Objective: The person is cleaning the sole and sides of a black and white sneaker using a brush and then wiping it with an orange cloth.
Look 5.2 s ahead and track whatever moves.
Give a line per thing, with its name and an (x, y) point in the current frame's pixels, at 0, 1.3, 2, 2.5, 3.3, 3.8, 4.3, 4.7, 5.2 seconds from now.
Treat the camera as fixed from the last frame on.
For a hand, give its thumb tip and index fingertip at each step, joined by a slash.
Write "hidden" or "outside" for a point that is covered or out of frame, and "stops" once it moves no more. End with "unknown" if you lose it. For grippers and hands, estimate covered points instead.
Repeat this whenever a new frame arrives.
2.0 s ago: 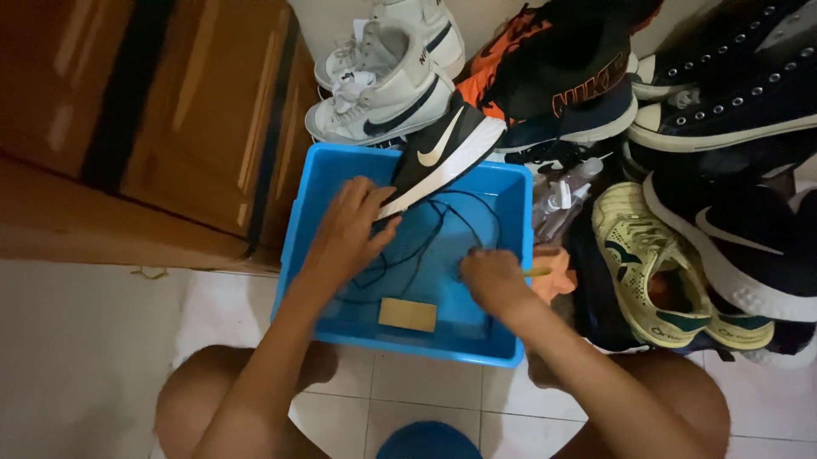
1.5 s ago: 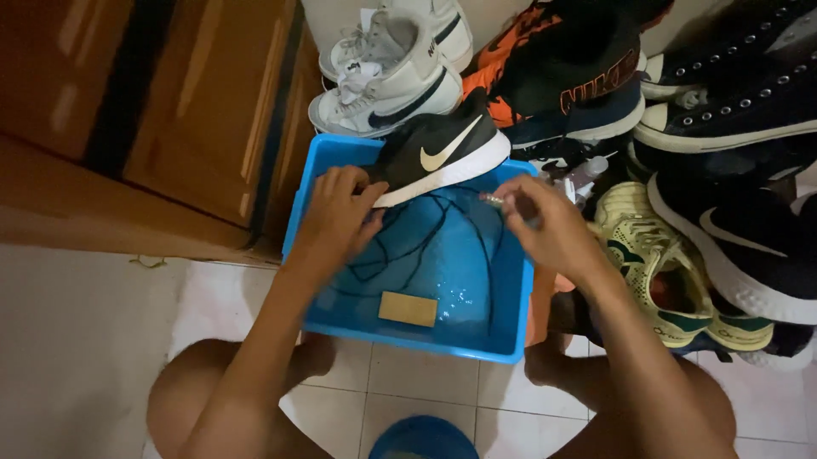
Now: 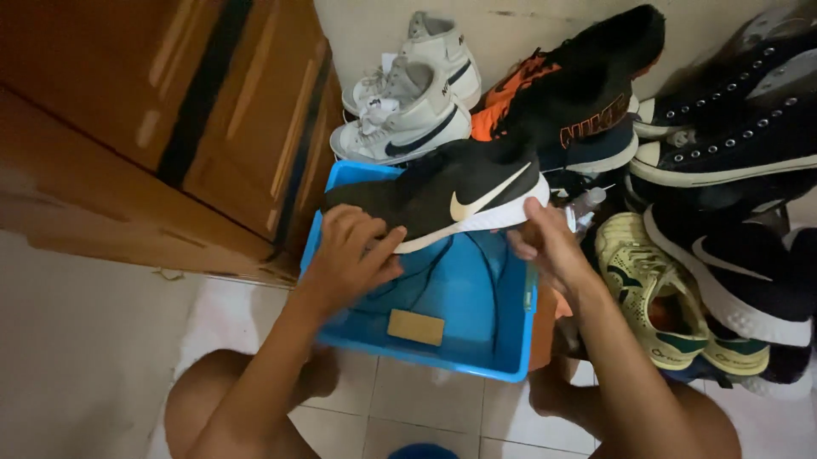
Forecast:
black Nike sneaker with white sole: (437, 198) (409, 184) (412, 208) (411, 208) (404, 208) stops
yellow toothbrush with orange head: (529, 274) (510, 289) (541, 241) (555, 227) (557, 223) (558, 224) (564, 220) (540, 233) (550, 229)
left hand: (406, 254)/(406, 233) (436, 218)/(393, 182) (456, 229)/(418, 203) (454, 224)/(418, 205) (452, 223)/(415, 204) (444, 226)/(417, 208) (448, 221)/(411, 213) (448, 228)/(411, 210) (450, 232)/(410, 210)
right hand: (531, 187)/(506, 202) (465, 298)/(465, 299) (483, 242)/(472, 233) (498, 228)/(492, 224) (502, 222)/(496, 222) (499, 224)/(498, 223) (507, 217)/(506, 213) (479, 239)/(477, 234) (488, 229)/(485, 234)

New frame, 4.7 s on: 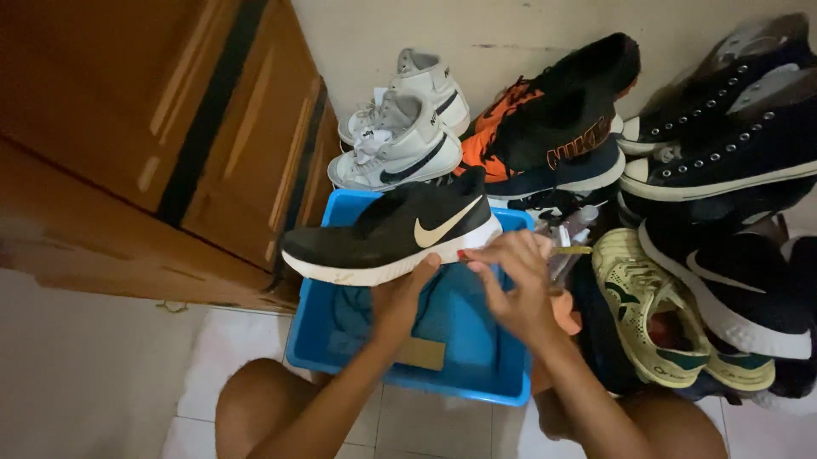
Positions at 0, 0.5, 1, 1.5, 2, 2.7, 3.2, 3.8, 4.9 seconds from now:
black Nike sneaker with white sole: (393, 233) (391, 236) (391, 237) (392, 235) (387, 234) (389, 227) (393, 218) (383, 206) (382, 206)
yellow toothbrush with orange head: (529, 252) (536, 249) (540, 246) (545, 243) (541, 244) (544, 238) (518, 257) (509, 312) (498, 268)
left hand: (440, 252)/(405, 235) (442, 255)/(403, 235) (443, 258)/(404, 233) (444, 263)/(396, 233) (438, 262)/(398, 233) (422, 264)/(385, 226) (394, 218)/(398, 203) (366, 213)/(407, 201) (360, 215)/(404, 198)
right hand: (470, 261)/(468, 256) (478, 251)/(475, 257) (488, 249)/(488, 255) (490, 248)/(487, 250) (486, 250)/(483, 251) (507, 235)/(504, 234) (496, 260)/(491, 253) (471, 329)/(463, 329) (469, 279)/(466, 270)

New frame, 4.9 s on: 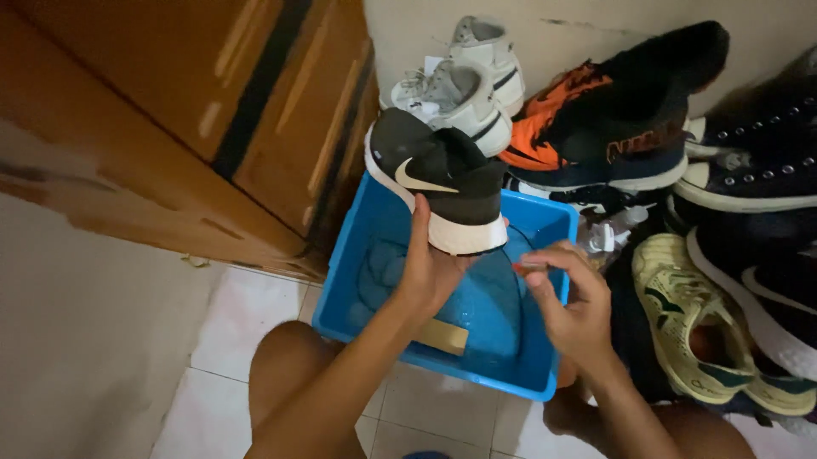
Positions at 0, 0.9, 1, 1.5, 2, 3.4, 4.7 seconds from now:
black Nike sneaker with white sole: (435, 184) (457, 201) (456, 199) (457, 197) (450, 199) (460, 206) (466, 208)
yellow toothbrush with orange head: (557, 264) (569, 260) (562, 263) (567, 261) (565, 260) (570, 262) (574, 266)
left hand: (415, 190)/(456, 178) (453, 201)/(464, 202) (453, 194)/(461, 197) (460, 193)/(461, 195) (451, 204)/(461, 200) (443, 212)/(469, 203) (445, 216)/(473, 205)
right hand: (524, 272)/(520, 262) (518, 264)/(515, 263) (510, 266)/(509, 267) (516, 263)/(514, 278) (514, 264)/(513, 275) (525, 264)/(519, 275) (530, 266)/(531, 282)

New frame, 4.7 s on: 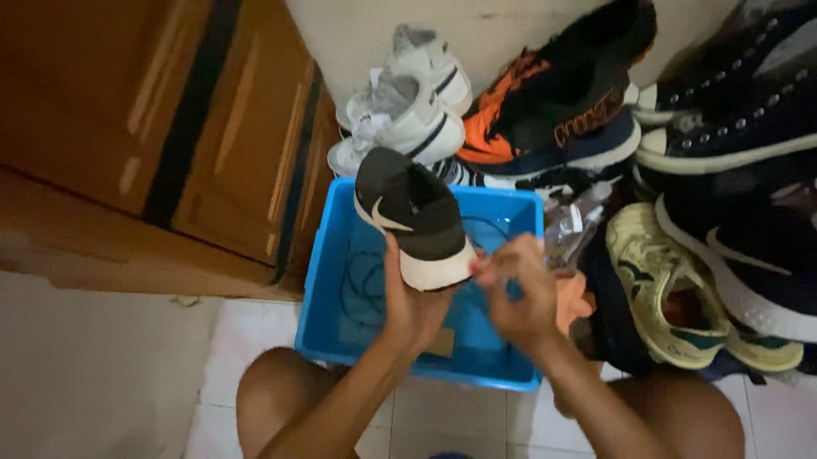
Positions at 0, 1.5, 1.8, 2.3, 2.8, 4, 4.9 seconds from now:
black Nike sneaker with white sole: (414, 219) (394, 207) (402, 206) (446, 196) (449, 210) (423, 248) (437, 245)
yellow toothbrush with orange head: (517, 260) (512, 274) (542, 233) (481, 360) (514, 294) (507, 295) (507, 283)
left hand: (389, 232)/(424, 214) (408, 243)/(424, 230) (394, 233)/(429, 203) (379, 261)/(412, 225) (403, 248)/(417, 260) (413, 235)/(429, 226) (413, 242)/(431, 230)
right hand: (475, 267)/(480, 283) (452, 285)/(457, 298) (514, 238)/(509, 239) (479, 287)/(464, 252) (477, 293)/(479, 253) (463, 333)/(462, 336) (466, 308)/(460, 323)

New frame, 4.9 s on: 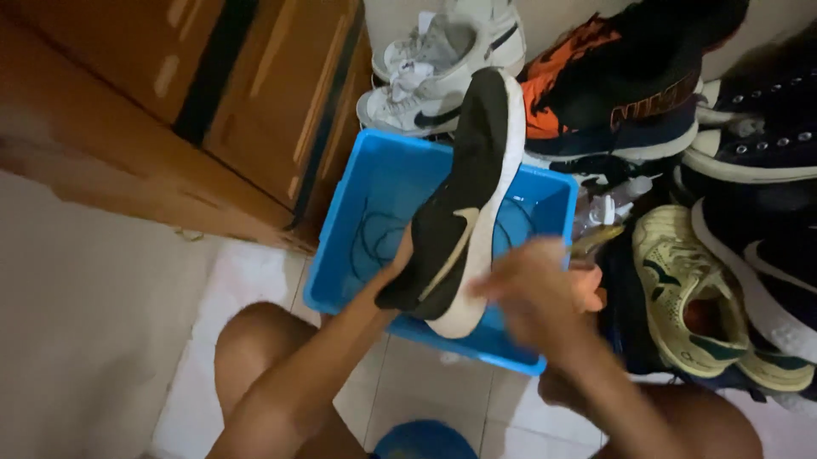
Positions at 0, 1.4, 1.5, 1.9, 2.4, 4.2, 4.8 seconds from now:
black Nike sneaker with white sole: (465, 210) (475, 194) (478, 194) (503, 213) (488, 209) (486, 213) (480, 213)
yellow toothbrush with orange head: (549, 259) (510, 276) (527, 253) (547, 238) (551, 237) (535, 268) (560, 238)
left hand: (441, 204)/(461, 194) (434, 181)/(462, 180) (441, 181)/(467, 183) (440, 202)/(466, 186) (455, 206)/(480, 198) (449, 215)/(462, 195) (445, 213)/(464, 204)
right hand: (500, 277)/(490, 292) (481, 296)/(463, 287) (490, 270)/(491, 280) (504, 254)/(498, 256) (500, 262)/(493, 269) (486, 282)/(479, 287) (498, 272)/(496, 280)

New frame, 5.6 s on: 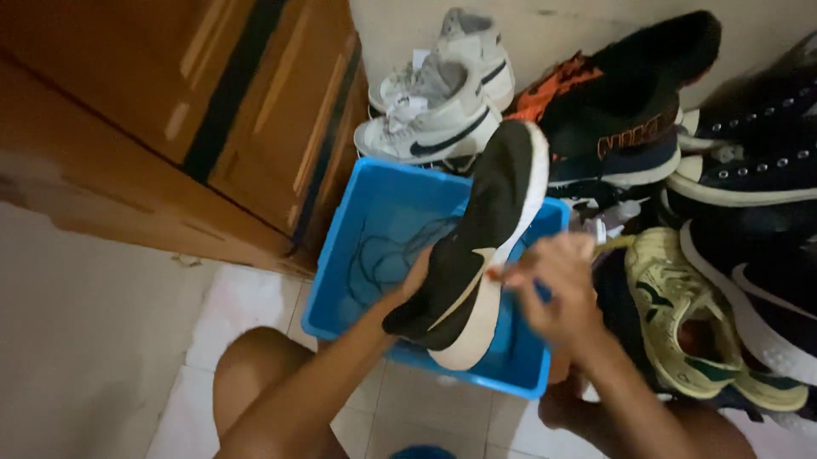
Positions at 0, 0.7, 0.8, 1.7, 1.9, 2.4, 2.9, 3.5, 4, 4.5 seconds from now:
black Nike sneaker with white sole: (477, 249) (469, 244) (470, 234) (470, 230) (463, 232) (466, 233) (457, 235) (461, 242) (471, 271) (472, 276)
yellow toothbrush with orange head: (564, 256) (539, 294) (554, 275) (567, 252) (555, 280) (548, 309) (550, 314) (549, 311) (577, 278) (582, 280)
left hand: (449, 246)/(477, 242) (439, 245)/(456, 240) (439, 244)/(455, 239) (415, 279)/(432, 274) (412, 285)/(429, 280) (414, 289)/(431, 283) (414, 282)/(431, 277) (421, 282)/(439, 278) stops
right hand: (498, 288)/(496, 297) (488, 300)/(491, 317) (492, 303)/(490, 312) (497, 282)/(504, 296) (499, 318)/(479, 317) (470, 324)/(499, 341) (477, 331)/(499, 343) (476, 330)/(498, 339) (505, 299)/(514, 296) (513, 278)/(542, 295)

